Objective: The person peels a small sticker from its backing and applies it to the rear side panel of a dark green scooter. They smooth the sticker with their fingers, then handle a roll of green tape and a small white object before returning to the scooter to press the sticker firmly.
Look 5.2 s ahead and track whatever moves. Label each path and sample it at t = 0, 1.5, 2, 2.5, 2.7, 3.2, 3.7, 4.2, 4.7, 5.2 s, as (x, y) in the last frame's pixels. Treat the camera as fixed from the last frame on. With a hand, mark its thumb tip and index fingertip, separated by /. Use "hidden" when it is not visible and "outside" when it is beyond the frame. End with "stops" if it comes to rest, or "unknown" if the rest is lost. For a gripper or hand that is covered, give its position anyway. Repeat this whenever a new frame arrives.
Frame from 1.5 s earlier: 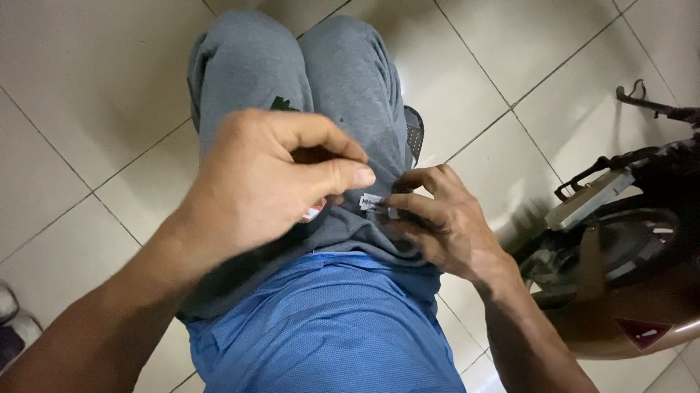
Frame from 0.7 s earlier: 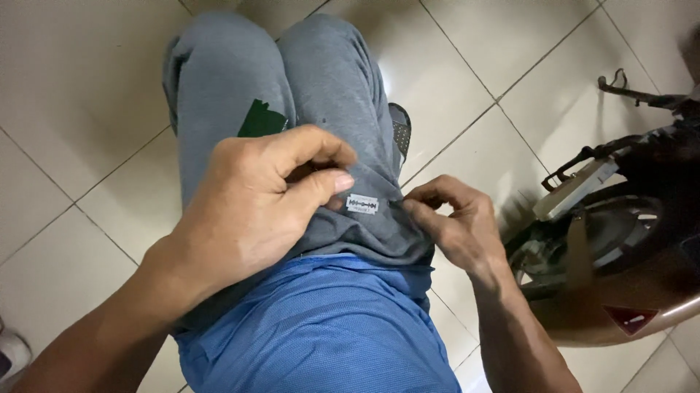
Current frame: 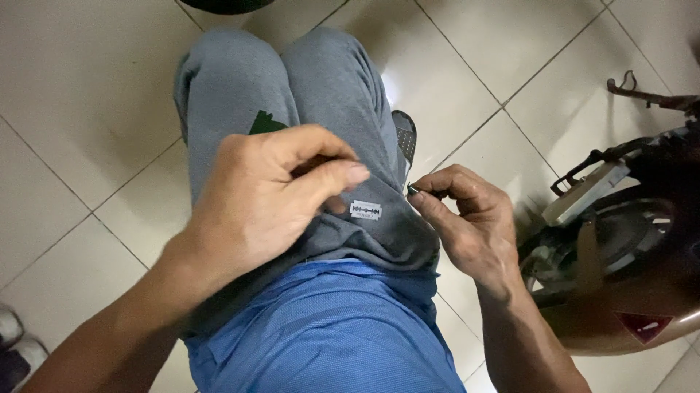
roll of dark green tape: (284, 217) (284, 217) (284, 217) (280, 201) (280, 202) (272, 204) stops
razor blade: (365, 211) (362, 213) (349, 154) (337, 99) stops
left hand: (364, 173)/(363, 177) (308, 126)/(316, 136) (254, 141)/(268, 134) (297, 201)/(251, 168) (286, 205)/(235, 170) (248, 196)/(218, 183) (245, 200)/(221, 186) (244, 201)/(220, 182) (240, 199)/(217, 182) (237, 200)/(214, 183)
right hand: (412, 197)/(415, 193) (374, 224)/(372, 205) (386, 190)/(382, 191) (343, 112)/(347, 116) (361, 130)/(364, 118) (362, 189)/(369, 169) (329, 240)/(337, 206) (324, 235)/(334, 221) (359, 214)/(361, 209) (314, 239)/(332, 240)

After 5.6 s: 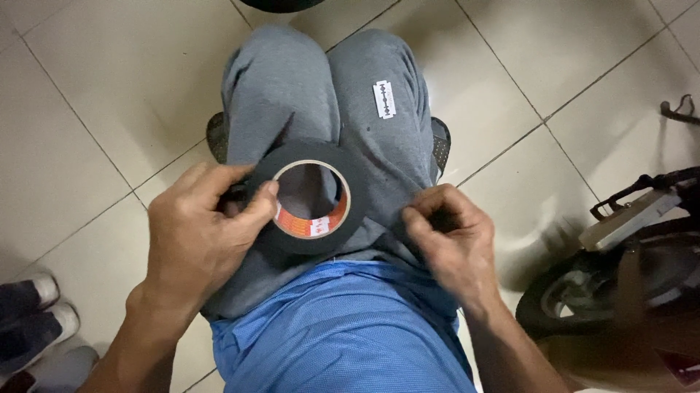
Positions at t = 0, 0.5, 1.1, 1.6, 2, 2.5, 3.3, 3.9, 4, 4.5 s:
roll of dark green tape: (308, 199) (288, 198) (275, 196) (276, 187) (277, 188) (276, 190) (243, 209) (243, 209) (243, 209) (293, 177)
wad of dark tape scraps: hidden (215, 202) (210, 199) (229, 193) hidden hidden hidden hidden hidden hidden
left hand: (271, 189)/(254, 174) (250, 193)/(229, 185) (249, 193)/(226, 181) (267, 187)/(241, 172) (273, 184)/(249, 171) (284, 190)/(259, 173) (276, 131)/(298, 155) (185, 123)/(218, 120) (189, 112)/(215, 110) (326, 183)/(268, 133)
right hand: (405, 216)/(413, 222) (375, 204)/(361, 192) (378, 142)/(381, 141) (366, 133)/(365, 122) (349, 122)/(346, 121) (348, 120)/(337, 116) (259, 179)/(247, 166) (400, 136)/(401, 125) (401, 151)/(405, 140) (387, 185)/(383, 169)

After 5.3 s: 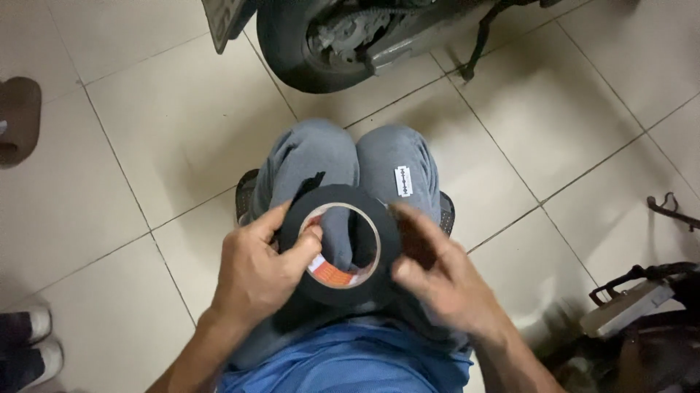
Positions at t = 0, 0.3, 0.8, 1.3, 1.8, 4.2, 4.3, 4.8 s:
roll of dark green tape: (340, 245) (351, 260) (349, 267) (220, 168) (261, 151) hidden hidden hidden
razor blade: (402, 181) (402, 181) (402, 181) (403, 173) (460, 153) hidden outside hidden
left hand: (314, 237)/(306, 205) (329, 254)/(324, 205) (314, 243)/(322, 239) (281, 184)/(300, 192) (300, 179)/(296, 189) unknown
right hand: (393, 264)/(385, 211) (393, 276)/(378, 230) (428, 239)/(427, 200) (398, 188)/(406, 156) (452, 166)/(463, 144) (585, 60)/(593, 50) outside unknown

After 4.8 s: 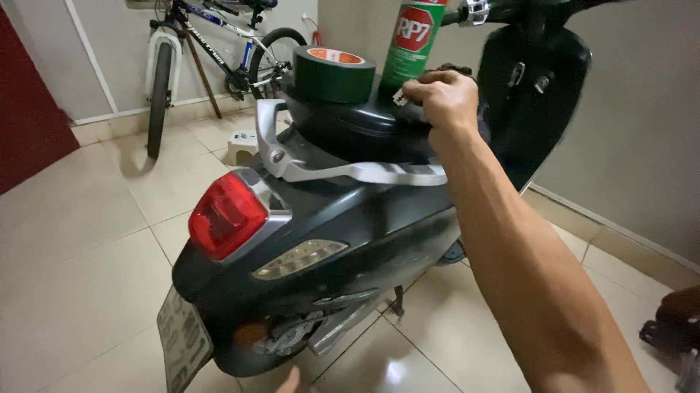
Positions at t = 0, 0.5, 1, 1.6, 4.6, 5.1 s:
right hand: (403, 85)/(415, 79) (425, 104)/(424, 101) outside outside unknown

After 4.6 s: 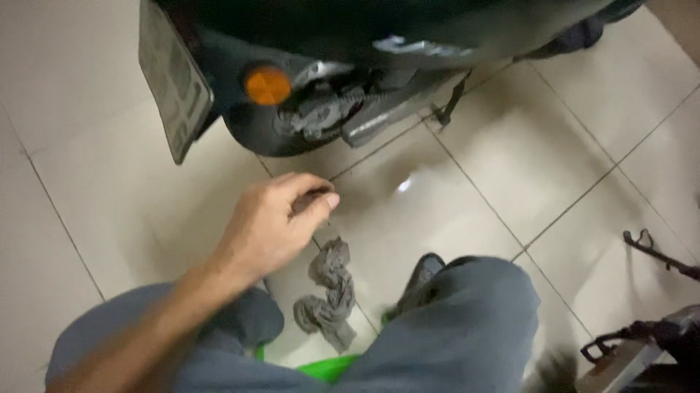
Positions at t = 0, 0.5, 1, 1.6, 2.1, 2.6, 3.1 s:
left hand: (331, 194)/(330, 188) (377, 97)/(381, 29) (393, 36)/outside (386, 40)/outside (382, 35)/outside (378, 34)/outside (388, 43)/outside

